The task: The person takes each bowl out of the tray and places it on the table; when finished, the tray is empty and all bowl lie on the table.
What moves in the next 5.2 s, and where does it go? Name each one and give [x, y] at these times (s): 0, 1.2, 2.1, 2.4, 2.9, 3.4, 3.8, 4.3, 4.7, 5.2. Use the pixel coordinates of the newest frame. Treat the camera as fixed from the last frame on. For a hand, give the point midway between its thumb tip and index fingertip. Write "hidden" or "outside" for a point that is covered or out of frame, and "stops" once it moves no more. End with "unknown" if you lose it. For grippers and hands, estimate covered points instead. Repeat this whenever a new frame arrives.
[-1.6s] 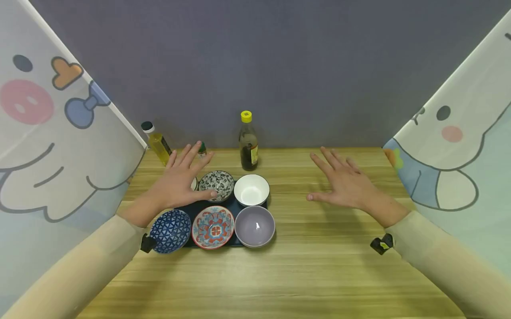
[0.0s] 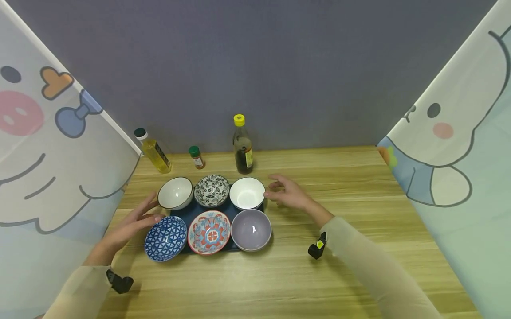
white bowl with dark rim: [247, 194] [247, 194] [247, 194] [248, 192] [252, 189] [270, 183] [280, 184] stops
right hand: [266, 187] [258, 193] [260, 191] [263, 190] [267, 186] [285, 181] [296, 182] [300, 184] [302, 184] [290, 163]

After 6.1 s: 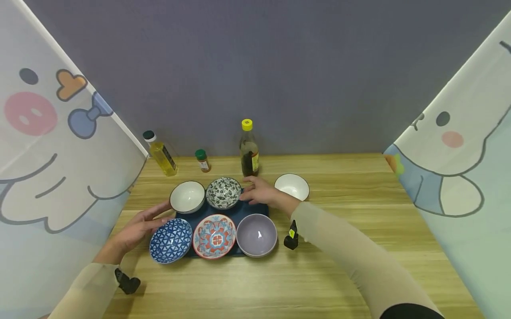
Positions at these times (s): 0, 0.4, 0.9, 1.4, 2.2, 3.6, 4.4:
black and white floral bowl: [224, 193] [224, 193] [225, 193] [226, 193] [226, 190] [306, 170] [339, 182]
cream bowl with brown rim: [188, 197] [188, 197] [188, 197] [188, 197] [188, 197] [196, 198] [203, 198]
right hand: [238, 190] [234, 192] [233, 193] [234, 192] [236, 187] [325, 171] [358, 187]

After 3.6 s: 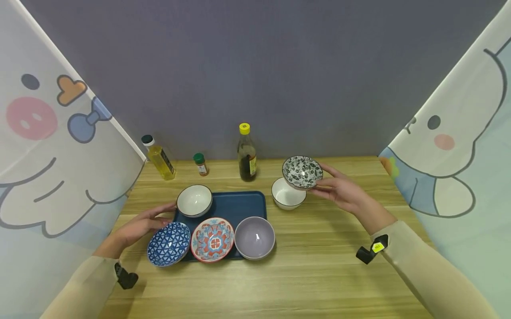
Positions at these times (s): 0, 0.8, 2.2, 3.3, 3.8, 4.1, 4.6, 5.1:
black and white floral bowl: [303, 173] [335, 184] [330, 193] stops
right hand: [321, 174] [354, 189] [350, 192] [234, 187] [217, 193] [214, 197] stops

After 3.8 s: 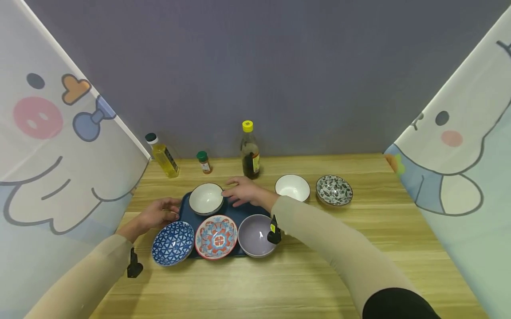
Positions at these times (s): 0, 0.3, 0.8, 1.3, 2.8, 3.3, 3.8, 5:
cream bowl with brown rim: [206, 199] [207, 199] [206, 199] [206, 199] [225, 186] [262, 175] [307, 171] [381, 184]
right hand: [220, 190] [218, 194] [218, 196] [216, 195] [238, 179] [279, 170] [327, 168] [406, 191]

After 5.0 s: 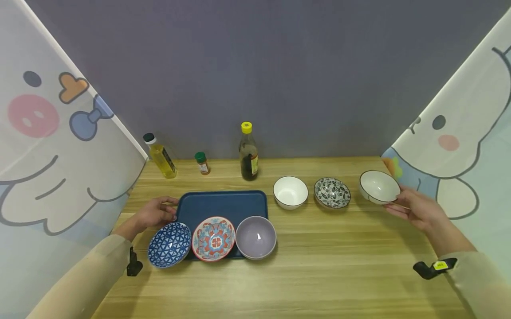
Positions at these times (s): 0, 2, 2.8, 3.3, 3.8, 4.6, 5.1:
right hand: [403, 194] [403, 193] [325, 197] [291, 216] [277, 229] [269, 237] [270, 236]

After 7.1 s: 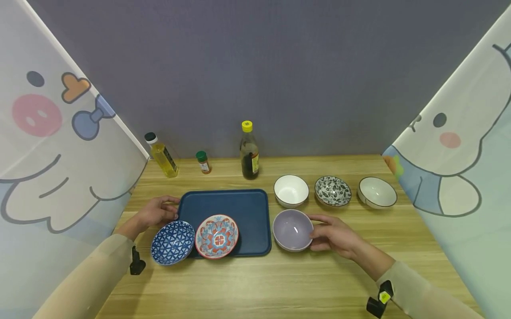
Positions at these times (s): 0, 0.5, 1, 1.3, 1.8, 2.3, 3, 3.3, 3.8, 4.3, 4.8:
right hand: [311, 229] [311, 230] [312, 231] [318, 222] [291, 203] [247, 208] [226, 228] stops

